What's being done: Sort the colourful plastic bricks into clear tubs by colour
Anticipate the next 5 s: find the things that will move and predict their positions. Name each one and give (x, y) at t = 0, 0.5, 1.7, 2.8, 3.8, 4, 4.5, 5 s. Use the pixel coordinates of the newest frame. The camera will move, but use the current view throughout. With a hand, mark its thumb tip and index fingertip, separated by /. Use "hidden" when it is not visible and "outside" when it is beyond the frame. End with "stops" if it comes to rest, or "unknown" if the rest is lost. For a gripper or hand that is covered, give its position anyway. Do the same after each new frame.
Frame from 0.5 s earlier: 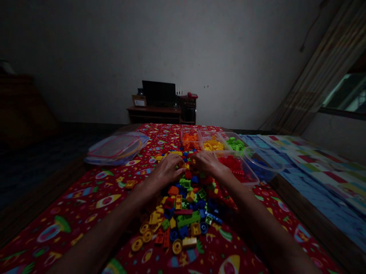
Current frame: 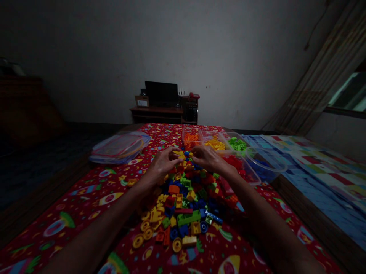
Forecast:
left hand: (185, 159)/(181, 153) (184, 154)/(183, 152) (179, 166)/(184, 162) (186, 157)/(179, 155) (168, 160)/(172, 160) (171, 163)/(175, 162) (172, 168)/(173, 168) (182, 160)/(181, 162)
right hand: (193, 158)/(190, 157) (192, 157)/(189, 156) (188, 169)/(184, 165) (182, 165)/(182, 156) (194, 158)/(194, 164) (187, 168)/(185, 172) (189, 163)/(183, 164) (182, 163)/(177, 160)

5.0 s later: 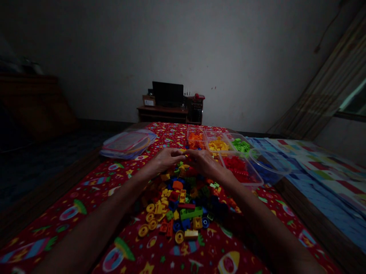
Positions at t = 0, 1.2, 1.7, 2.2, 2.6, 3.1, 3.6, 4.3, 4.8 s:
red brick: hidden (175, 156) (187, 155) (203, 147) (237, 158) hidden hidden hidden hidden
left hand: (187, 158)/(185, 160) (178, 155)/(175, 156) (188, 156)/(183, 157) (186, 151)/(183, 156) (175, 155)/(177, 152) (176, 161)/(178, 161) (180, 163)/(184, 162) (183, 166)/(183, 168) (181, 162)/(181, 166)
right hand: (186, 161)/(182, 158) (190, 173)/(189, 170) (188, 159)/(185, 155) (206, 153)/(206, 157) (238, 153)/(236, 149) (197, 165)/(195, 168) (198, 168)/(194, 168) (191, 168)/(187, 164) (194, 165)/(192, 166)

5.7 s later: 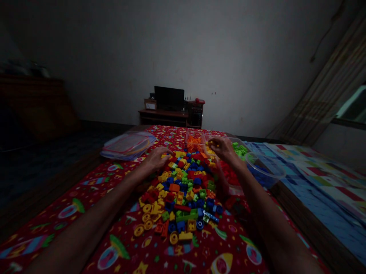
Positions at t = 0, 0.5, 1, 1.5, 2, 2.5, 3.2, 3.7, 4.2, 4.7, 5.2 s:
left hand: (170, 156)/(173, 156) (167, 154)/(168, 150) (174, 158)/(177, 157) (173, 159)/(175, 158) (172, 159)/(175, 158) (171, 159)/(174, 158) (171, 159)/(174, 158) (171, 159)/(174, 158) (171, 159)/(174, 158) (171, 159)/(174, 158) (178, 162)/(181, 159)
right hand: (211, 146)/(208, 144) (191, 154)/(191, 155) (196, 163)/(189, 161) (204, 162)/(200, 159) (215, 152)/(211, 150) (213, 157)/(208, 154) (197, 160)/(192, 158) (192, 162)/(192, 160) (219, 152)/(216, 151) (211, 155)/(206, 153) (188, 175)/(185, 169)

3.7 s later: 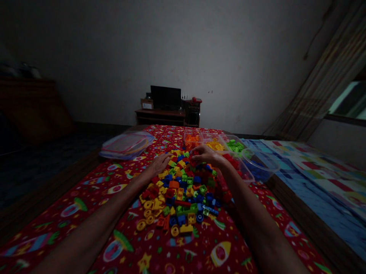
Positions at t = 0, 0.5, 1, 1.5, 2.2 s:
left hand: (169, 157)/(173, 156) (169, 158)/(173, 156) (170, 157)/(173, 156) (176, 160)/(179, 157) (181, 147)/(184, 145)
right hand: (190, 159)/(190, 157) (216, 149)/(213, 148) (208, 152)/(203, 150) (187, 172)/(183, 166) (181, 152)/(177, 148)

